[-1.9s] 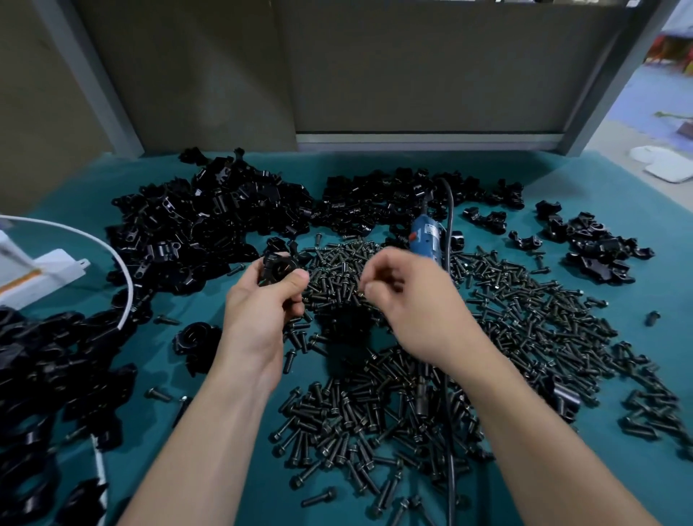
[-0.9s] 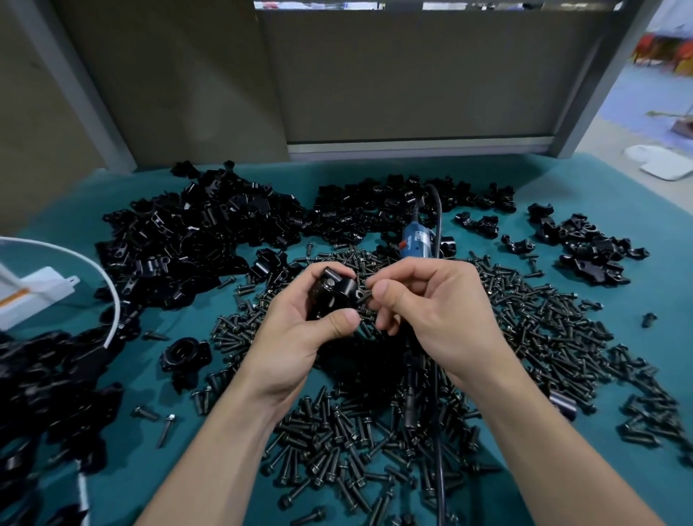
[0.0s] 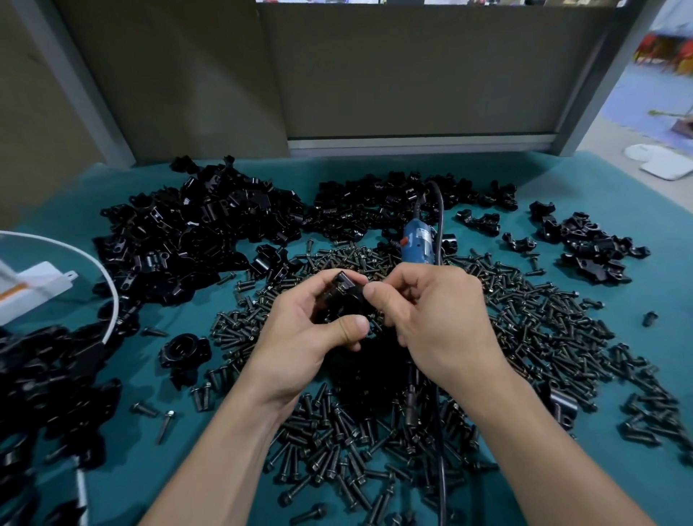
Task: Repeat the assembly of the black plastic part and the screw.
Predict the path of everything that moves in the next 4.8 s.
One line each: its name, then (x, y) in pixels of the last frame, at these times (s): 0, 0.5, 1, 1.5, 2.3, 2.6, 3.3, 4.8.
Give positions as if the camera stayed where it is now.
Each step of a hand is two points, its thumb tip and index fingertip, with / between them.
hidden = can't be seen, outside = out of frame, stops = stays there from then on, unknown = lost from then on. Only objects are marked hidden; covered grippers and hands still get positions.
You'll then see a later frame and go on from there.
blue electric screwdriver: (418, 243) (418, 243) (418, 243) (418, 243) (412, 260) (438, 244) (487, 243) (492, 243)
black plastic clamp: (343, 297) (343, 295) (343, 304) (347, 296) (327, 299) (334, 305) (328, 320) (330, 336)
left hand: (373, 325)/(372, 286) (372, 321)/(368, 285) (369, 331)/(369, 294) (370, 322)/(357, 287) (316, 282)/(337, 288) (315, 270)/(339, 302) (324, 277)/(325, 321) (326, 283)/(317, 328)
right hand: (367, 282)/(386, 315) (371, 282)/(385, 315) (371, 291)/(372, 307) (379, 288)/(375, 308) (376, 301)/(426, 291) (432, 269)/(422, 267) (430, 238)/(453, 226) (429, 241)/(455, 233)

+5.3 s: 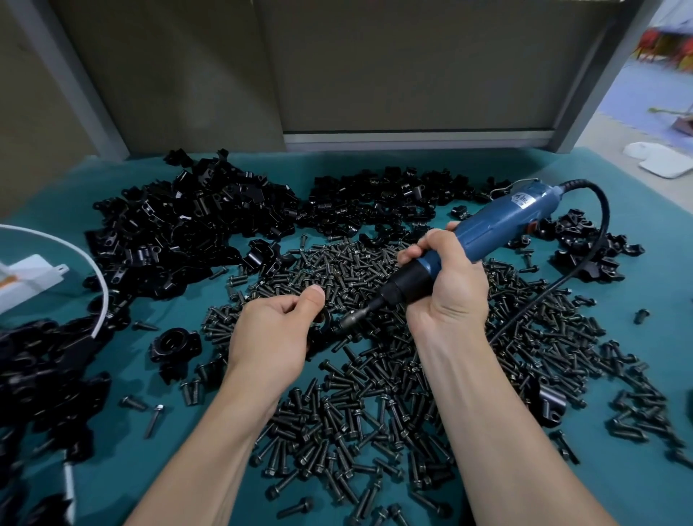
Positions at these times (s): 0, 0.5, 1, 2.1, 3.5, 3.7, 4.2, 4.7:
blue electric screwdriver: (485, 234) (484, 232) (481, 234) (480, 229) (384, 265) stops
black plastic clamp: (321, 331) (319, 329) (319, 329) (327, 329) (326, 278) (323, 282) (225, 299) outside
left hand: (314, 275)/(307, 318) (312, 275)/(306, 317) (309, 277)/(305, 317) (321, 282)/(320, 329) (339, 307)/(343, 258) (308, 270)/(330, 250) (209, 268)/(242, 267) outside
right hand: (415, 238)/(443, 228) (411, 237)/(441, 227) (407, 240)/(438, 228) (413, 232)/(439, 205) (330, 272)/(308, 283) (328, 280)/(300, 274) (195, 313)/(210, 293) outside

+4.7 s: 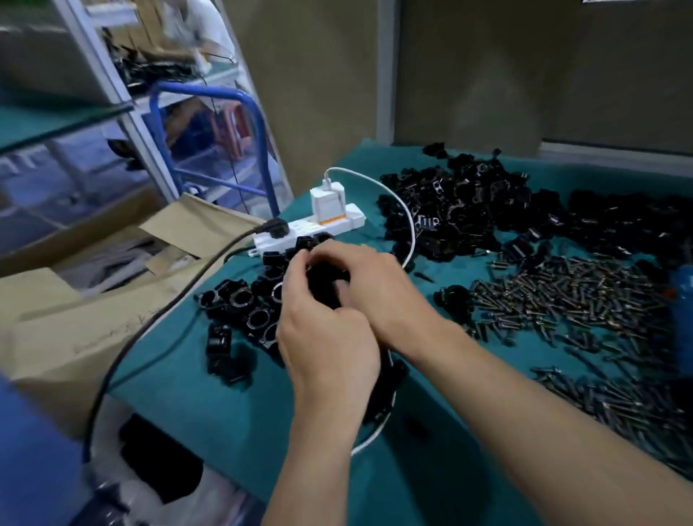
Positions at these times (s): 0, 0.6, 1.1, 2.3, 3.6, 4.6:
black plastic clamp body: hidden hidden hidden (626, 301) (567, 287) (582, 285)
black plastic clamp cap: hidden hidden (531, 218) (645, 294) hidden (624, 274)
left hand: (329, 301)/(301, 241) (500, 272)/(493, 230) (483, 280)/(493, 247) (648, 321)/(678, 241) (569, 284)/(612, 287) (609, 301)/(619, 300)
right hand: (349, 290)/(307, 266) (496, 258)/(496, 224) (545, 217)/(526, 212) (660, 296)/(661, 284) (671, 278)/(649, 260) (644, 280)/(641, 269)

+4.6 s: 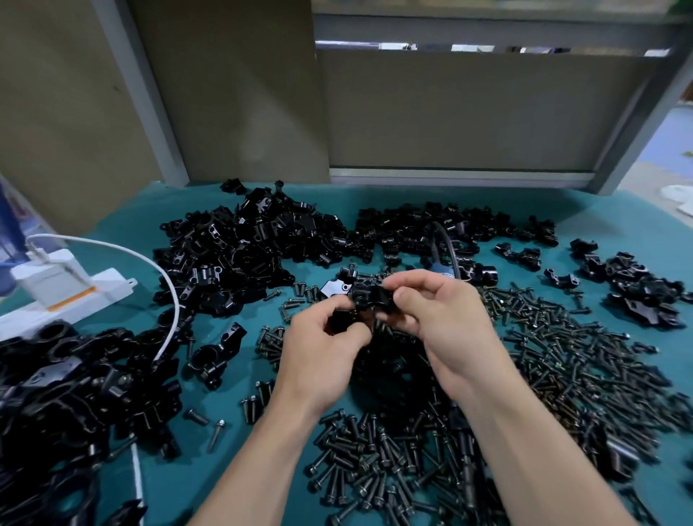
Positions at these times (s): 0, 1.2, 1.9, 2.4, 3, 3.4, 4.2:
black plastic clamp body: (344, 318) (356, 344) (349, 350) (352, 342) (344, 355) (354, 330) (352, 309)
black plastic clamp cap: (375, 297) (367, 327) (363, 325) (368, 320) (356, 327) (368, 306) (361, 297)
left hand: (369, 328)/(376, 325) (362, 371)/(379, 367) (340, 288)/(354, 356) (345, 291)/(373, 338) (349, 300)/(369, 345) (346, 287)/(373, 308) (364, 309)/(373, 286)
right hand: (393, 297)/(381, 292) (378, 333)/(353, 312) (370, 344)/(363, 312) (388, 331)/(356, 304) (367, 345)/(349, 320) (378, 324)/(368, 291) (375, 329)/(372, 292)

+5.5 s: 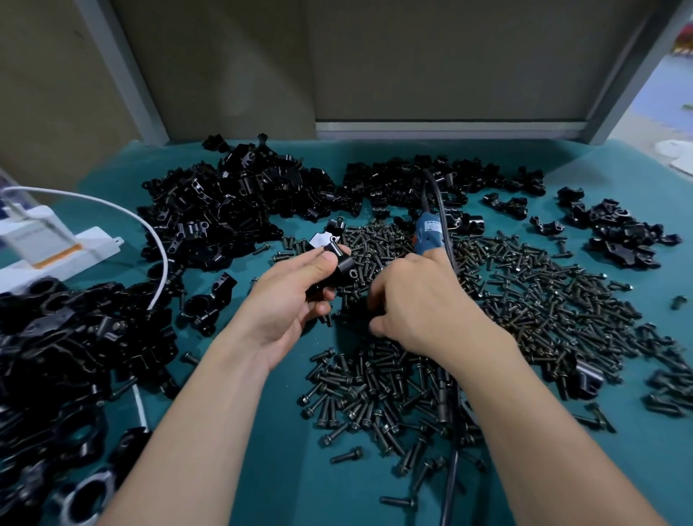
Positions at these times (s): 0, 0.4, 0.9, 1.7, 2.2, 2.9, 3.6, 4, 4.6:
black plastic clamp body: (331, 275) (332, 274) (333, 274) (351, 271) (343, 273) (334, 258) (353, 265) (352, 267) (341, 262)
black plastic clamp cap: (343, 265) (344, 264) (345, 264) (356, 260) (352, 257) (346, 253) (356, 249) (353, 250) (351, 254)
dark metal screw: hidden hidden hidden (365, 257) (356, 264) (359, 251) (361, 238) (354, 242) (358, 247)
left hand: (332, 258)/(343, 253) (334, 258)/(343, 256) (337, 262)/(344, 259) (363, 275)/(372, 258) (356, 285)/(377, 253) (345, 261)/(361, 234) (349, 259)/(363, 240) (343, 256)/(356, 241) (358, 268)/(362, 236)
right hand: (366, 319)/(372, 309) (401, 275)/(382, 266) (398, 293)/(391, 291) (360, 267)/(370, 254) (352, 271)/(365, 271) (343, 266)/(338, 231) (365, 246)/(363, 225) (357, 251)/(355, 230) (356, 253)/(356, 249)

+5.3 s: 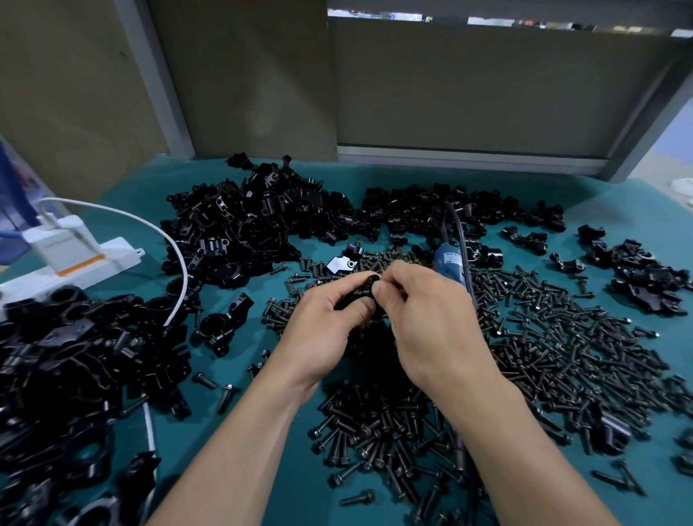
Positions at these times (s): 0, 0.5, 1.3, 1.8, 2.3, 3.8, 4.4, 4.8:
blue electric screwdriver: (449, 262) (449, 262) (449, 262) (449, 262) (449, 262) (501, 236) (534, 212) (524, 208)
left hand: (368, 299)/(383, 266) (371, 299)/(385, 269) (373, 300)/(385, 269) (369, 298)/(378, 266) (374, 303)/(383, 270) (368, 297)/(360, 271) (371, 302)/(361, 275) (367, 302)/(354, 274)
right hand: (380, 282)/(387, 306) (385, 286)/(390, 302) (387, 285)/(390, 300) (381, 282)/(384, 307) (387, 287)/(392, 310) (454, 250)/(464, 234) (476, 201)/(496, 200) (461, 205)/(484, 199)

